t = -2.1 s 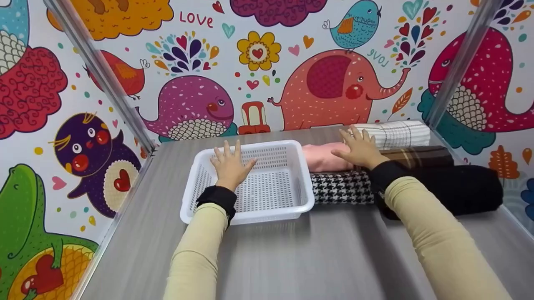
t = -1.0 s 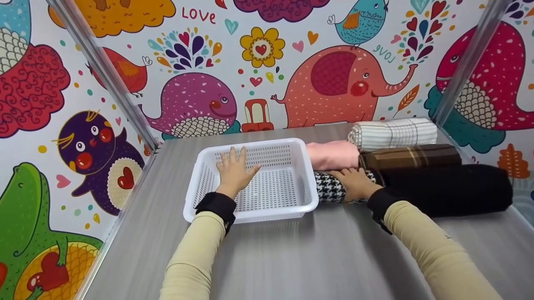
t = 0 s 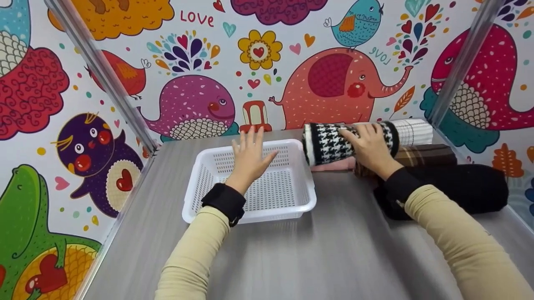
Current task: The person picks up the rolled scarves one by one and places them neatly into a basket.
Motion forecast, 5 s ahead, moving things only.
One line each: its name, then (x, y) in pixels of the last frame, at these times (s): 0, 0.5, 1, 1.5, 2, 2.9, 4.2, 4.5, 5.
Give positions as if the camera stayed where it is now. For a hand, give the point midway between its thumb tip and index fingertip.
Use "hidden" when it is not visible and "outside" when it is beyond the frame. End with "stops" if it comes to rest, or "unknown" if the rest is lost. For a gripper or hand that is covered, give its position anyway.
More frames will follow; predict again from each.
black-and-white houndstooth rolled scarf: (349, 142) (319, 147) (302, 151) (291, 151) (250, 146) (249, 179) (245, 171) stops
black rolled scarf: (447, 188) (447, 188) (447, 188) (447, 188) (447, 188) (447, 188) (447, 188) (447, 188) (436, 194)
left hand: (271, 142) (316, 141) (300, 154) (283, 150) (238, 151) (237, 189) (253, 169) (249, 154) (246, 193)
right hand: (347, 139) (310, 153) (300, 150) (308, 141) (342, 139) (372, 154) (370, 160) (392, 154) unknown

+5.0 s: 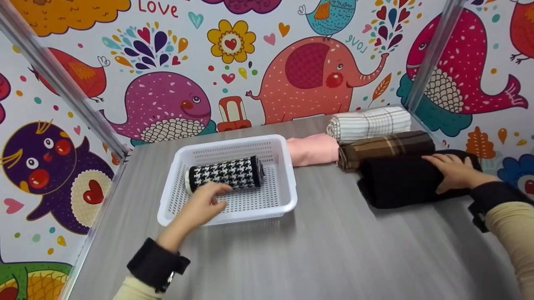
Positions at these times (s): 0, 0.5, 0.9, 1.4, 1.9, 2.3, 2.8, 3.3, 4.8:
black rolled scarf: (418, 183) (409, 189) (360, 223) (304, 250) (305, 250) (305, 247) (305, 247) (294, 250) (226, 190)
left hand: (228, 199) (239, 230) (250, 235) (271, 250) (264, 257) (265, 252) (264, 250) (240, 252) (189, 195)

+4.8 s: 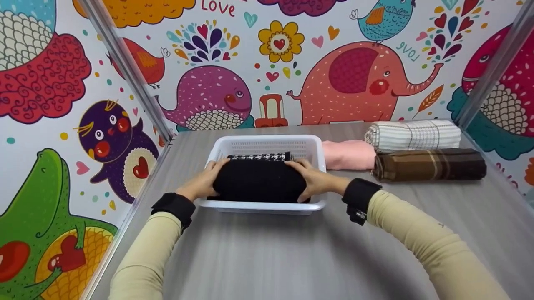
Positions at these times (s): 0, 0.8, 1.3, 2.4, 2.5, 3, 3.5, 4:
pink rolled scarf: (348, 155) (348, 155) (348, 155) (347, 154) (347, 156) (350, 171) (351, 212) (334, 245)
left hand: (224, 181) (228, 191) (230, 189) (261, 254) (262, 254) (276, 255) (302, 246) (316, 251)
right hand: (291, 185) (289, 192) (289, 187) (330, 160) (330, 162) (337, 182) (342, 223) (320, 257)

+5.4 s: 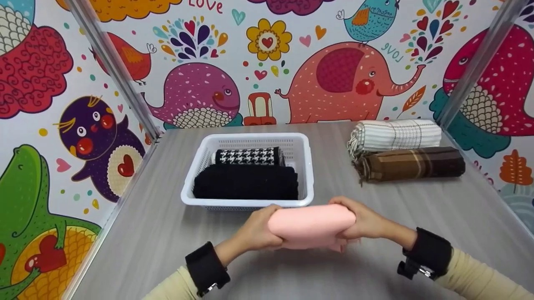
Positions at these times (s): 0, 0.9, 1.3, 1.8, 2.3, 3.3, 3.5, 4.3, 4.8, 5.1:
pink rolled scarf: (311, 226) (260, 155) (249, 152) stops
brown plaid rolled scarf: (412, 164) (412, 164) (412, 164) (412, 164) (412, 164) (412, 164) (412, 164) (412, 165) (411, 176) (403, 191)
left hand: (283, 232) (235, 158) (227, 155) (230, 158) (242, 158) (237, 162) (245, 172) (259, 192) (270, 202) (278, 210)
right hand: (331, 226) (282, 153) (270, 151) (262, 157) (262, 164) (383, 140) (405, 158) (392, 173) (387, 186) (379, 203)

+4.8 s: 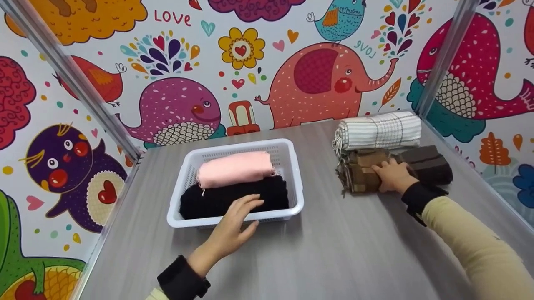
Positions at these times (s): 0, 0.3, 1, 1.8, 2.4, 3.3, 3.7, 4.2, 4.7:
brown plaid rolled scarf: (397, 170) (392, 186) (343, 241) (328, 252) (329, 251) (312, 248) (314, 250) (304, 241) (251, 193)
left hand: (260, 215) (270, 223) (299, 248) (296, 272) (284, 257) (270, 253) (273, 263) (259, 252) (203, 192)
right hand: (376, 181) (370, 200) (322, 264) (349, 257) (354, 247) (341, 232) (342, 238) (335, 228) (290, 183)

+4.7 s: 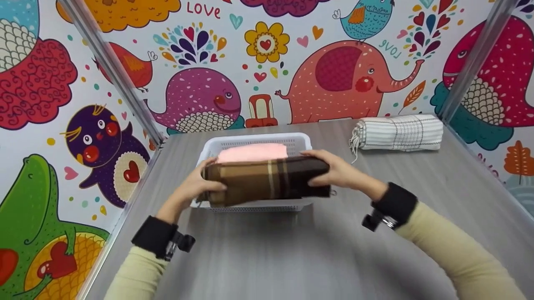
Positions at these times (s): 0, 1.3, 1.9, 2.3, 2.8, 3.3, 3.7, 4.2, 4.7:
brown plaid rolled scarf: (267, 179) (252, 184) stops
white checked rolled scarf: (398, 133) (398, 133) (398, 133) (398, 133) (396, 131) (398, 134) (398, 138) (392, 165) (379, 200)
left hand: (221, 176) (244, 184) (242, 180) (251, 187) (287, 251) (284, 254) (285, 256) (291, 255) (294, 242)
right hand: (305, 174) (273, 186) (276, 183) (350, 139) (383, 138) (382, 139) (383, 148) (372, 177) (352, 214)

